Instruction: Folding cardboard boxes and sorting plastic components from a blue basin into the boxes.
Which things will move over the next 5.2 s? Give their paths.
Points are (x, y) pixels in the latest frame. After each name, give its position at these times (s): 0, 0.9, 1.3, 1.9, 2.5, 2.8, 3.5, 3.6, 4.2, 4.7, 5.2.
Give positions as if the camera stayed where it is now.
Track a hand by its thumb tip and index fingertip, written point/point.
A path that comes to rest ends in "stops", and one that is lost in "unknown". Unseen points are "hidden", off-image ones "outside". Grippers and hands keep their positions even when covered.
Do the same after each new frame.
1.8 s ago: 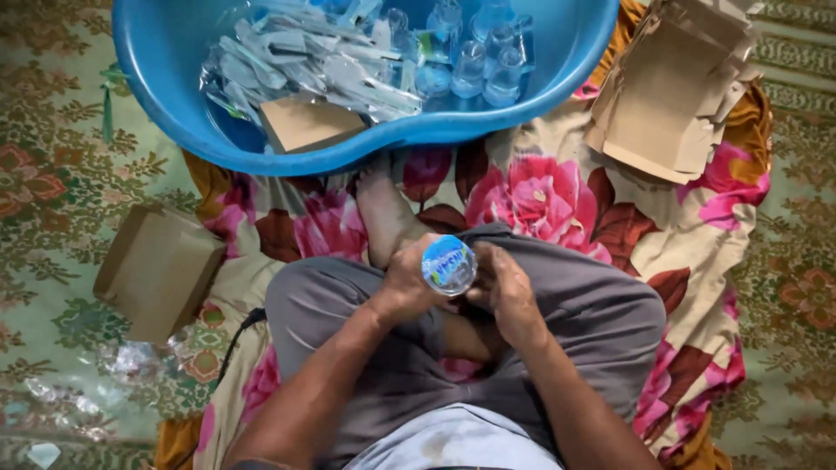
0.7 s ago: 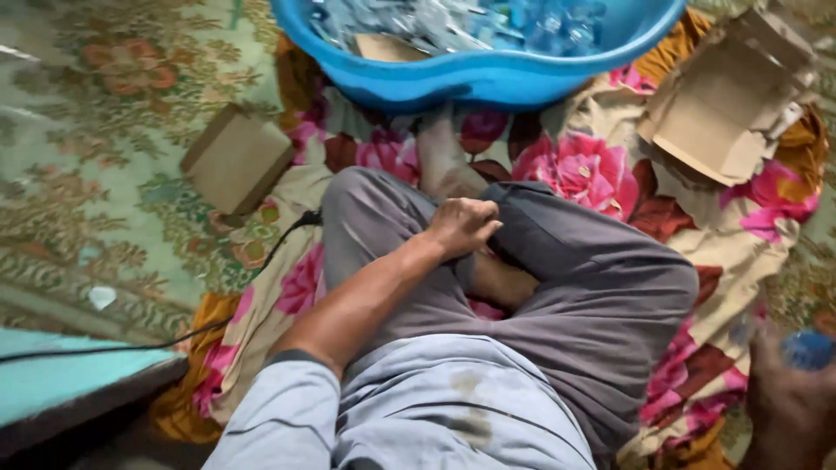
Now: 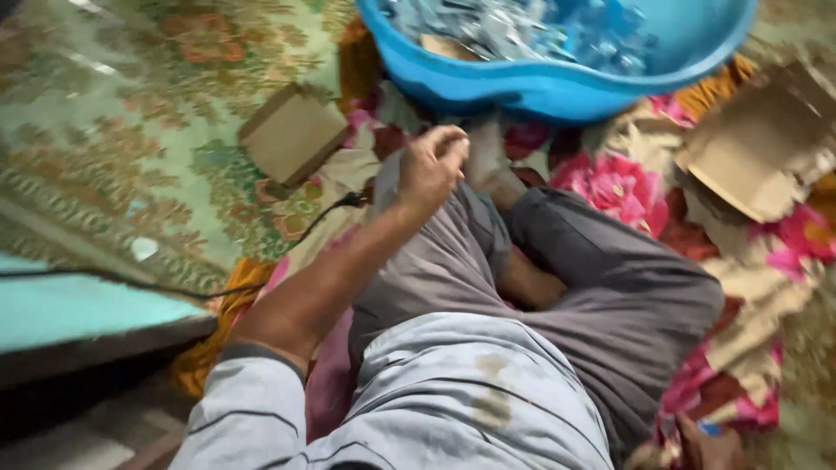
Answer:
sealed water cup with blue label: (709, 428) (739, 434) (712, 424) (670, 449) stops
large blue plastic basin: (555, 46) (555, 46) (555, 46) (555, 46) (555, 46) (555, 46) outside outside (557, 13) outside outside
left hand: (462, 147)/(465, 137) (541, 287)/(547, 278) (549, 295)/(554, 281) (522, 152)/(531, 163) (506, 215)/(502, 207) (505, 200)/(498, 196) (465, 77)/(446, 84) (465, 78)/(447, 83) (533, 86)/(521, 97) (527, 74)/(519, 85) (518, 70)/(516, 84)
right hand: (664, 410)/(706, 407) (706, 424)/(732, 438) (675, 420)/(721, 434) (762, 394)/(799, 406) (627, 137)/(642, 109) (574, 72)/(590, 43) (570, 112)/(566, 92) (557, 129)/(558, 102) (526, 129)/(527, 111) (552, 92)/(551, 105) (634, 69)/(644, 56)

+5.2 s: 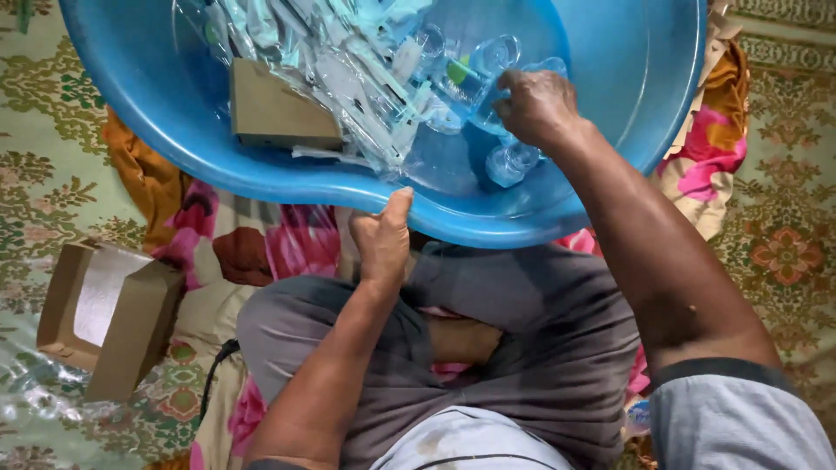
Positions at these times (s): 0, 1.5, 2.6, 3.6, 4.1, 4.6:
large blue plastic basin: (392, 91) (391, 95) (326, 84) (327, 69) (319, 72) (307, 78)
pile of wrapped plastic cutlery: (337, 65) (337, 65) (303, 52) (283, 15) (277, 27) (272, 28)
left hand: (402, 194)/(405, 206) (410, 190)/(406, 203) (389, 196)/(391, 221) (385, 196)/(384, 229) stops
right hand: (502, 105)/(505, 84) (520, 131)/(527, 115) (412, 67)/(386, 33) (382, 48)/(349, 26) (367, 104)/(329, 92) (360, 63)/(358, 58)

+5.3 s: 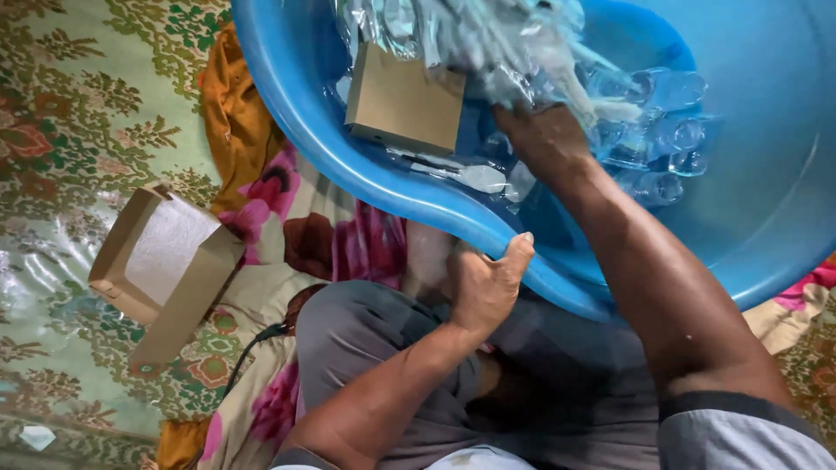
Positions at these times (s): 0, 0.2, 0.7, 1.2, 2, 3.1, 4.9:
large blue plastic basin: (555, 131) (552, 127) (546, 119) (533, 118) (548, 126) (599, 141) (484, 103)
closed brown cardboard box: (405, 101) (405, 101) (382, 99) (438, 84) (491, 106) (618, 45) (501, 128)
pile of wrapped plastic cutlery: (490, 46) (487, 47) (452, 49) (452, 49) (452, 49) (452, 49) (415, 100)
left hand: (532, 233)/(516, 266) (529, 236)/(519, 269) (518, 241)/(505, 263) (518, 240)/(505, 267) (532, 247)/(521, 264) (380, 198)/(357, 176) (351, 199)/(315, 169)
right hand: (525, 128)/(500, 116) (516, 134)/(508, 125) (391, 116)/(359, 81) (413, 95)/(408, 54) (510, 135)/(466, 118) (653, 58)/(662, 42) (424, 42)/outside

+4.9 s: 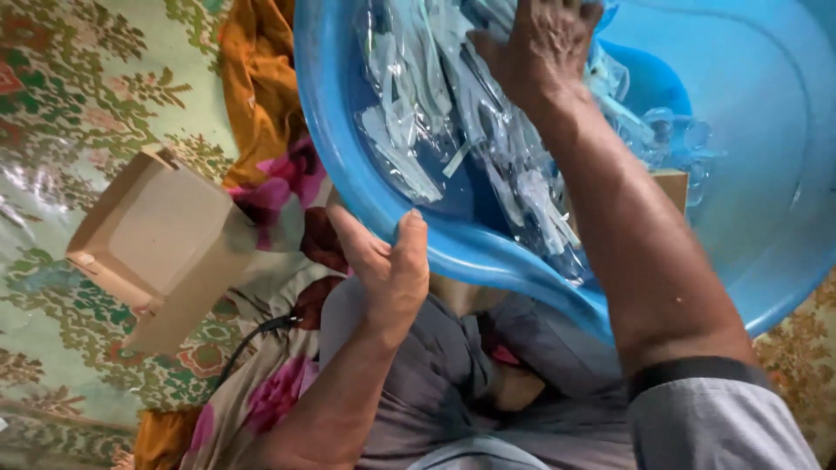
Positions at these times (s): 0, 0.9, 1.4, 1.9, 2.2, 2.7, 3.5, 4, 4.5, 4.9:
large blue plastic basin: (581, 144) (592, 136) (594, 147) (606, 140) (601, 141) (609, 150) (593, 147) (598, 156) (606, 152) (615, 148)
pile of wrapped plastic cutlery: (470, 111) (458, 126) (468, 137) (479, 137) (479, 137) (470, 120) (507, 91) (503, 131) (503, 133) (518, 131)
left hand: (409, 223)/(371, 184) (428, 222)/(367, 187) (430, 221)/(367, 184) (421, 228)/(381, 192) (423, 225)/(378, 182) (412, 224)/(380, 194) (415, 226)/(375, 183) (419, 224)/(375, 180) (416, 228)/(376, 185) (425, 229)/(375, 186)
right hand: (476, 44)/outside (463, 95)/(487, 39) (479, 218)/(475, 209) (562, 60)/(563, 35) (604, 61)/(621, 45) (420, 163)/(400, 138) (438, 146)/(422, 124) (527, 100)/(542, 44) (543, 57)/(577, 34) (560, 58)/(575, 101)

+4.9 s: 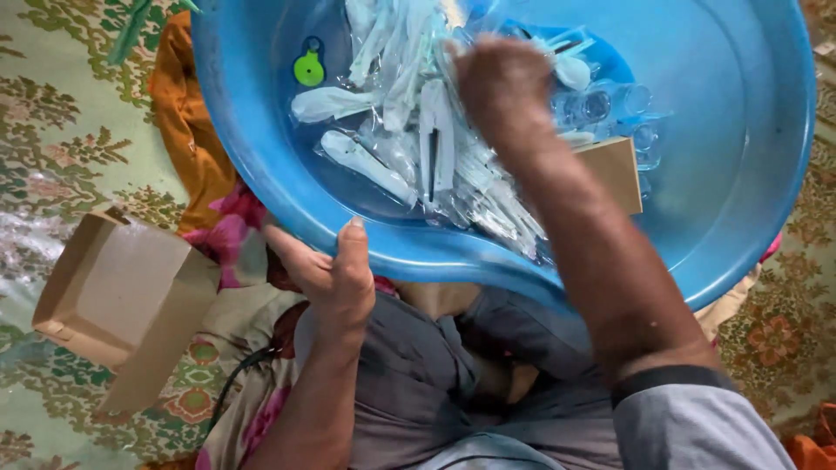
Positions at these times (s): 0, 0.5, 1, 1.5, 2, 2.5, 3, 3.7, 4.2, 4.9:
large blue plastic basin: (509, 124) (524, 128) (520, 135) (527, 139) (520, 135) (513, 139) (514, 147) (515, 157) (528, 131) (482, 132)
pile of wrapped plastic cutlery: (418, 124) (418, 113) (414, 117) (423, 134) (417, 143) (385, 138) (399, 157) (406, 159) (377, 122) (394, 254)
left hand: (348, 235)/(288, 202) (359, 235)/(311, 197) (359, 238)/(314, 200) (357, 239)/(313, 203) (351, 235)/(305, 195) (346, 231)/(293, 211) (340, 240)/(300, 213) (335, 234)/(300, 201) (322, 194)/(295, 182) (300, 312)/(291, 301)
right hand: (461, 47)/(486, 86) (419, 66)/(423, 26) (373, 124)/(403, 121) (472, 121)/(474, 110) (526, 106)/(536, 82) (449, 167)/(472, 147) (473, 120)/(479, 108) (495, 122)/(496, 101) (445, 205)/(448, 171) (511, 227)/(516, 211)

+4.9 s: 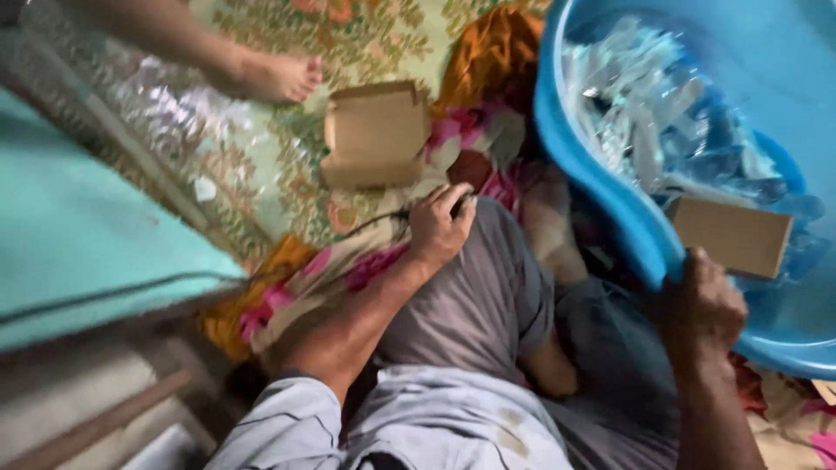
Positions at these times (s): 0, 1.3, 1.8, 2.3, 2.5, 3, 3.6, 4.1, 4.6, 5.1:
large blue plastic basin: (712, 170) hidden (711, 189) (714, 185) (726, 185) (776, 257) (789, 266) (773, 249) (771, 197) (764, 151)
open cardboard box with white lining: (375, 134) (375, 134) (357, 92) (366, 44) stops
cream cloth with pink flowers: (477, 150) (453, 201) (501, 184) (559, 179) (507, 221) (489, 182) (483, 173) (429, 151) stops
left hand: (469, 200)/(470, 187) (428, 237)/(415, 243) (443, 155)/(409, 142) (570, 232)/(585, 218) (532, 228)/(527, 184) (416, 176)/(411, 172) (428, 157)/(417, 139) (577, 157)/(547, 140) (572, 152)/(563, 143) (567, 130)/(567, 109)

